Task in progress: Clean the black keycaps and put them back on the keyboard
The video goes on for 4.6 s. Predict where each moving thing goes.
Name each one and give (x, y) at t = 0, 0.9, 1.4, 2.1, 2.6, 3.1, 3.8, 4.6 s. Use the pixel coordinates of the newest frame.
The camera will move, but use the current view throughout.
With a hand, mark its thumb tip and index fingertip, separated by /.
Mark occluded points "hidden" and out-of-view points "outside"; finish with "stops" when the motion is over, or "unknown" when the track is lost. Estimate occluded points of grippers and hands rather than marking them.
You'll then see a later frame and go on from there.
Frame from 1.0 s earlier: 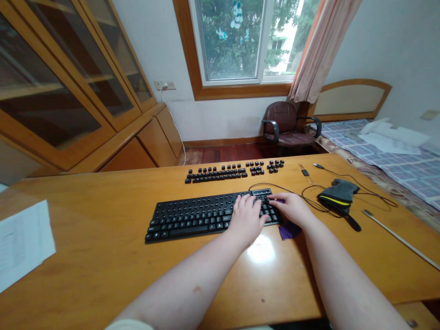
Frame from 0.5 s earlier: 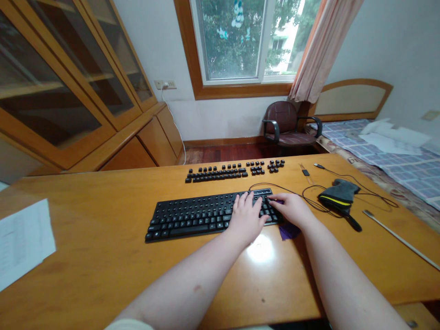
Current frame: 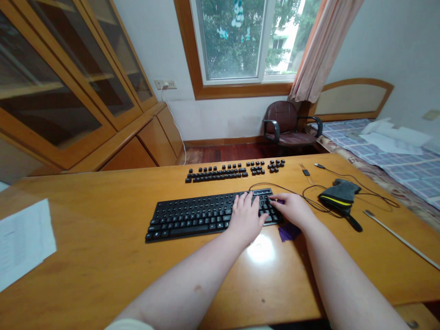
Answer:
purple cleaning cloth: (288, 232) (287, 233) (286, 234) (285, 235) (296, 222) (293, 204) (295, 207) (276, 204)
black keycap: (276, 170) (276, 170) (276, 170) (276, 170) (276, 170) (276, 170) (283, 171) (260, 197)
left hand: (267, 215)/(259, 197) (268, 218)/(263, 199) (270, 220)/(267, 201) (270, 220)/(267, 201) (274, 228)/(264, 201) (272, 227)/(264, 201) (273, 221)/(265, 199) (259, 198)/(258, 193)
right hand: (272, 202)/(268, 198) (270, 200)/(267, 200) (269, 199)/(268, 199) (268, 200)/(268, 200) (298, 184)/(295, 181) (278, 175)/(280, 165) (282, 172)/(284, 167) (282, 197)/(280, 194)

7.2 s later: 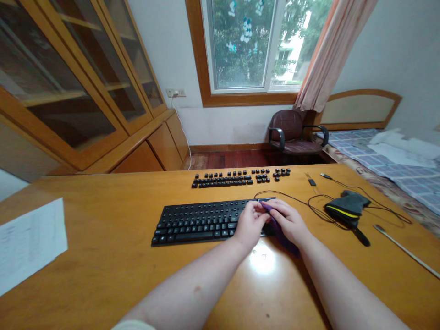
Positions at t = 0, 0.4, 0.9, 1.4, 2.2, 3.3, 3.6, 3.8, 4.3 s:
purple cleaning cloth: (279, 230) (282, 232) (280, 230) (282, 232) (273, 229) (291, 235) (294, 243) (294, 243) (297, 250)
left hand: (269, 215)/(264, 209) (271, 213)/(258, 213) (268, 210)/(264, 209) (267, 209)/(267, 209) (267, 210)/(263, 208) (264, 206)/(259, 206) (270, 211)/(264, 210) (271, 212)/(265, 211) (254, 205)/(258, 202)
right hand: (271, 211)/(262, 205) (269, 213)/(268, 207) (269, 214)/(263, 203) (269, 212)/(262, 205) (270, 215)/(271, 213) (292, 201)/(288, 197) (274, 213)/(270, 207) (274, 213)/(270, 207) (272, 206)/(270, 205)

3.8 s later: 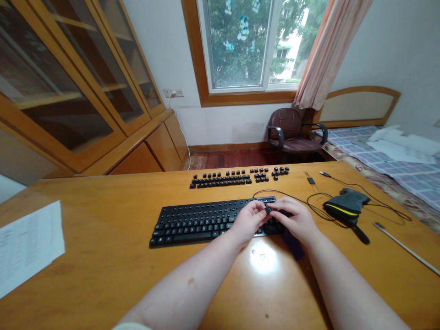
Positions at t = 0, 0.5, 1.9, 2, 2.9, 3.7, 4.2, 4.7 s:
purple cleaning cloth: (293, 243) (296, 249) (297, 254) (297, 254) (297, 249) (299, 250) (296, 235) (295, 229)
left hand: (270, 212)/(263, 210) (253, 204)/(257, 202) (264, 220)/(268, 212) (264, 220)/(268, 213) (266, 221)/(269, 212) (276, 236)/(267, 208) (277, 234)/(267, 209) (272, 224)/(265, 209)
right hand: (272, 212)/(268, 207) (271, 205)/(269, 204) (270, 208)/(269, 210) (270, 208)/(270, 210) (282, 198)/(280, 200) (275, 205)/(278, 207) (296, 191)/(295, 193) (280, 180)/(280, 173)

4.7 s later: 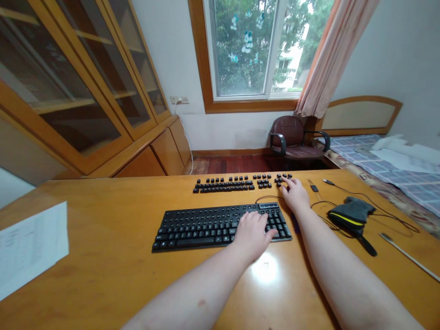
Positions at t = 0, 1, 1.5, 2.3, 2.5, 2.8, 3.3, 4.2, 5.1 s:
purple cleaning cloth: (298, 237) (296, 227) (290, 227) (276, 228) (287, 220) (270, 225) (271, 229) (275, 233) (273, 232)
black keycap: (279, 185) (278, 185) (276, 189) (268, 215) (266, 216) (263, 214) (266, 217) stops
left hand: (275, 231)/(268, 216) (275, 231)/(268, 216) (268, 222)/(267, 206) (267, 220)/(269, 217) (265, 219)/(267, 215) (265, 219)/(267, 215) (268, 220)/(271, 217) (266, 223)/(268, 218) (264, 221)/(267, 219)
right hand: (283, 186)/(282, 179) (279, 189)/(278, 183) (278, 189)/(276, 184) (272, 219)/(269, 215) (290, 206)/(286, 199) (272, 218)/(265, 212) (274, 222)/(268, 216) (272, 223)/(275, 226) (269, 221)/(266, 210)

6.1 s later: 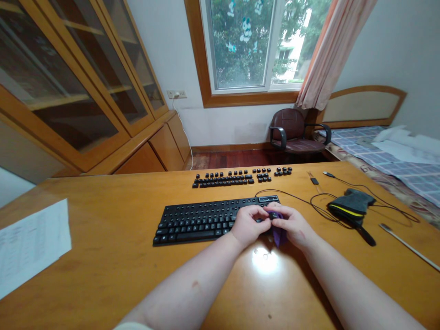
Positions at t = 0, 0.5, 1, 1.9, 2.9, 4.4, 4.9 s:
purple cleaning cloth: (277, 230) (276, 228) (311, 232) stops
black keycap: (271, 215) (267, 210) (264, 214) (268, 206) stops
left hand: (270, 221)/(269, 220) (267, 217)/(266, 216) (265, 219)/(265, 222) (264, 210)/(264, 209) (258, 211)/(262, 207) stops
right hand: (273, 222)/(266, 211) (269, 216)/(265, 207) (272, 218)/(263, 209) (273, 212)/(270, 202) (269, 206)/(265, 204) stops

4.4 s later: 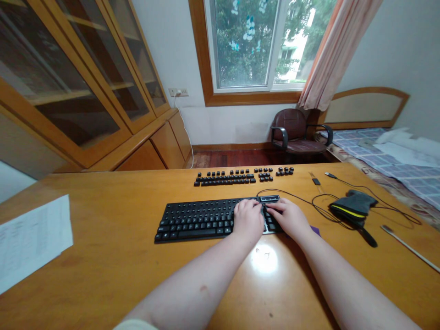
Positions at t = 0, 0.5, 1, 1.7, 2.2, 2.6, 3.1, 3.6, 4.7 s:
left hand: (258, 213)/(265, 208) (259, 213)/(265, 207) (260, 214)/(267, 211) (261, 216)/(267, 209) (264, 219)/(267, 209) stops
right hand: (269, 209)/(266, 206) (271, 207)/(267, 206) (269, 208)/(267, 208) (271, 211)/(266, 208) (269, 212)/(266, 214) (269, 212)/(267, 215) (286, 192)/(286, 193) (272, 182)/(275, 173) (272, 181)/(274, 179)

